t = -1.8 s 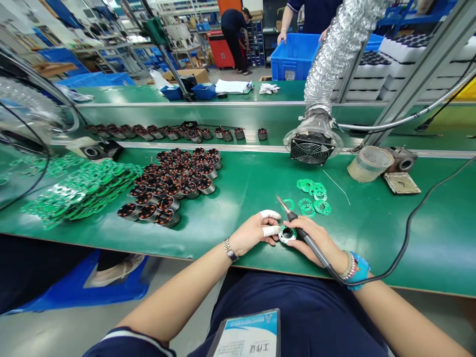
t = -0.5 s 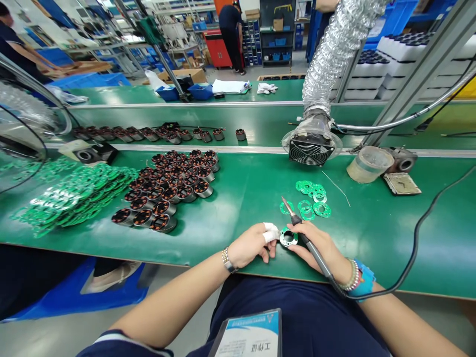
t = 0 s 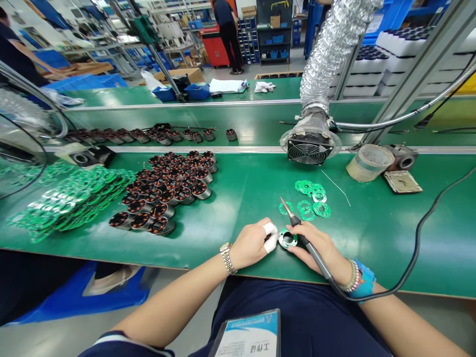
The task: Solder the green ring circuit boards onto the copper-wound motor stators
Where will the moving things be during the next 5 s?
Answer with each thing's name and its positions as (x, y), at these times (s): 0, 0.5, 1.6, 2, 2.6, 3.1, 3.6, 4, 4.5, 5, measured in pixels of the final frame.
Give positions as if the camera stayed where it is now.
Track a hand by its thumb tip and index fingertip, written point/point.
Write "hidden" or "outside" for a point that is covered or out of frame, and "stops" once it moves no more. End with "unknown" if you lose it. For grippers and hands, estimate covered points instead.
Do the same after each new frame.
soldering iron: (309, 247) (309, 247) (308, 245) (355, 225) (372, 200) (335, 219) (329, 243) (317, 255) (313, 258) (311, 262)
stator with green ring board: (288, 239) (288, 238) (288, 234) (289, 236) (260, 121) (224, 147) stops
copper-wound motor stator: (201, 190) (201, 190) (201, 190) (201, 190) hidden hidden (205, 194) (259, 245) (269, 253) (280, 264)
green ring circuit board: (321, 210) (321, 210) (321, 210) (321, 210) (321, 210) (324, 209) (313, 232) (302, 242) (292, 250) (293, 247)
left hand: (276, 237)/(276, 242) (282, 234)/(277, 238) (287, 238)/(280, 231) (291, 261)/(294, 233) (263, 138)/(256, 132) (231, 163)/(224, 144) (211, 197)/(212, 192) (259, 259)/(264, 231) (274, 267)/(273, 245) (281, 272)/(286, 256)
right hand: (292, 248)/(288, 234) (292, 247)/(288, 234) (291, 247)/(288, 234) (334, 217)/(335, 206) (353, 197)/(353, 190) (323, 218)/(320, 207) (313, 240)/(309, 224) (304, 252)/(297, 238) (295, 259)/(294, 244) (300, 255)/(292, 245)

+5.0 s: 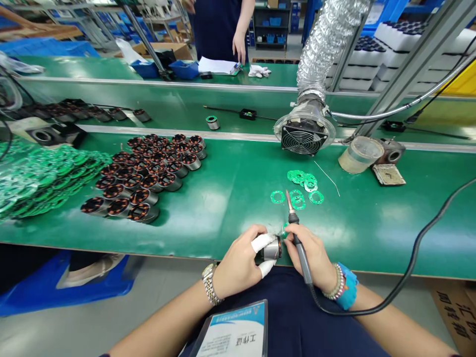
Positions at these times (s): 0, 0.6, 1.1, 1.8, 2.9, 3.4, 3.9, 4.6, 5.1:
soldering iron: (300, 247) (334, 239) (329, 240) (333, 238) (322, 232) (321, 230) (321, 229) (285, 233) (287, 231)
copper-wound motor stator: (270, 249) (269, 227) (267, 225) (268, 225) (270, 230) (267, 230) (265, 231) (260, 230) (264, 229)
green ring circuit board: (283, 234) (289, 229) (289, 229) (289, 229) (294, 224) (293, 224) (294, 229) (269, 229) (270, 231)
left hand: (270, 257)/(276, 242) (266, 241)/(273, 224) (266, 241)/(271, 222) (267, 241)/(272, 222) (270, 242)/(273, 217) (265, 247)/(270, 217) (278, 246)/(274, 223) (272, 242)/(267, 221) (271, 244)/(271, 233)
right hand: (290, 241)/(282, 232) (318, 237)/(311, 233) (314, 240)/(307, 235) (317, 237)/(310, 231) (301, 224)/(299, 215) (300, 223)/(299, 212) (296, 229)/(298, 211) (266, 241)/(265, 218) (265, 245)/(265, 222)

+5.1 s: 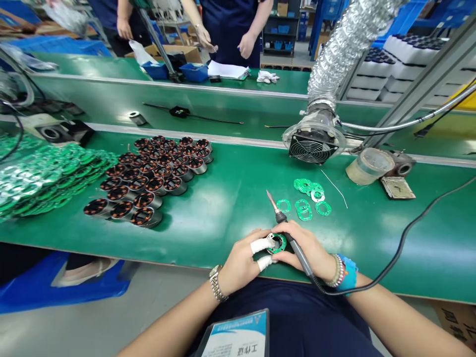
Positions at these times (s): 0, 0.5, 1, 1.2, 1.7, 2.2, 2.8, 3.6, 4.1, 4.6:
soldering iron: (295, 245) (304, 241) (305, 243) (311, 245) (300, 253) (300, 250) (294, 249) (322, 264) (322, 254) (302, 250)
left hand: (277, 258)/(278, 246) (274, 257)/(272, 245) (276, 257)/(274, 246) (280, 258)/(279, 246) (263, 245)/(266, 243) (270, 240)/(269, 241) (270, 242)/(266, 243) (267, 246)/(264, 244) (267, 247)/(264, 245) (262, 253)/(268, 250)
right hand: (271, 259)/(272, 234) (288, 244)/(287, 224) (288, 240)/(287, 219) (293, 241)/(290, 224) (280, 254)/(276, 235) (279, 255)/(275, 233) (278, 242)/(271, 236) (303, 258)/(290, 255) (303, 252)/(293, 241) (282, 253)/(274, 236)

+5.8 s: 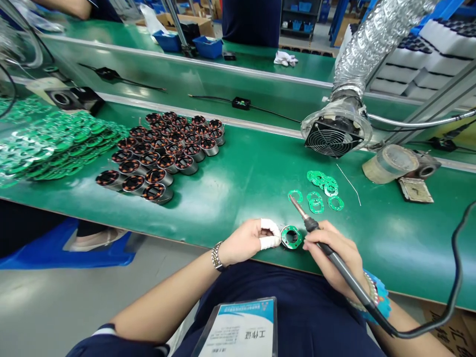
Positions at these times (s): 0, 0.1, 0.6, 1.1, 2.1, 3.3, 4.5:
soldering iron: (334, 258) (340, 263) (347, 269) (350, 262) (316, 257) (354, 278) (323, 250)
left hand: (283, 244)/(280, 242) (283, 244)/(281, 242) (281, 243)/(279, 243) (282, 243)/(278, 243) (293, 251)/(285, 250) (285, 245)/(282, 246) (289, 247)/(282, 243)
right hand: (310, 244)/(304, 243) (315, 249)/(307, 246) (324, 260)/(312, 255) (322, 254)/(312, 243) (299, 246)/(292, 241) (329, 268)/(317, 262) (298, 252)/(300, 234)

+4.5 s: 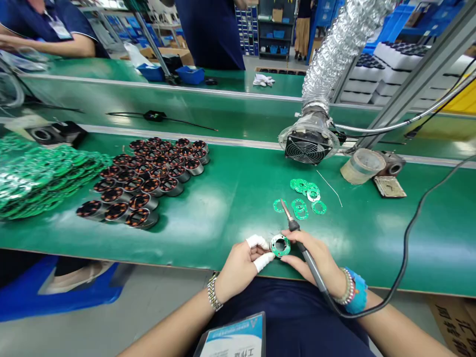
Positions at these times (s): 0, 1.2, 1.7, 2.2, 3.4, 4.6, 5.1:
soldering iron: (306, 254) (300, 244) (300, 246) (300, 246) (298, 244) stops
copper-wound motor stator: (280, 246) (278, 236) stops
green ring circuit board: (280, 245) (278, 235) stops
left hand: (275, 256)/(268, 253) (270, 242)/(268, 252) (266, 245)/(265, 243) (272, 240)/(268, 245) (266, 234)/(267, 239) (270, 232)/(267, 235) (268, 231)/(271, 233)
right hand: (284, 260)/(283, 241) (282, 245)/(279, 230) (282, 246)/(279, 232) (281, 245)/(279, 232) stops

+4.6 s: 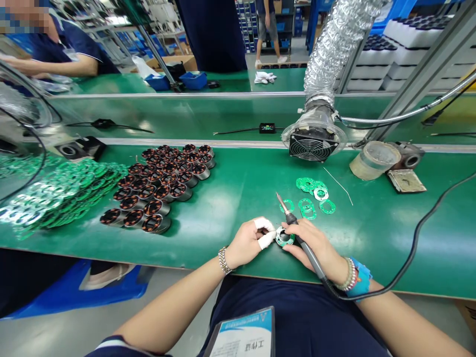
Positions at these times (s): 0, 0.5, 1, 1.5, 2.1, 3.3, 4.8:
soldering iron: (304, 246) (304, 246) (304, 247) (304, 246) (319, 253) (309, 249) (340, 225)
left hand: (276, 234)/(274, 237) (274, 233)/(277, 235) (276, 235)/(273, 237) (266, 249)/(279, 237) (276, 242)/(281, 239) (274, 241)/(278, 237) (290, 244)/(289, 225)
right hand: (286, 246)/(283, 235) (286, 247)/(282, 236) (286, 246)/(282, 236) (286, 247)/(282, 236) (293, 252)/(292, 232) (289, 248)/(286, 234) (325, 220)/(324, 204)

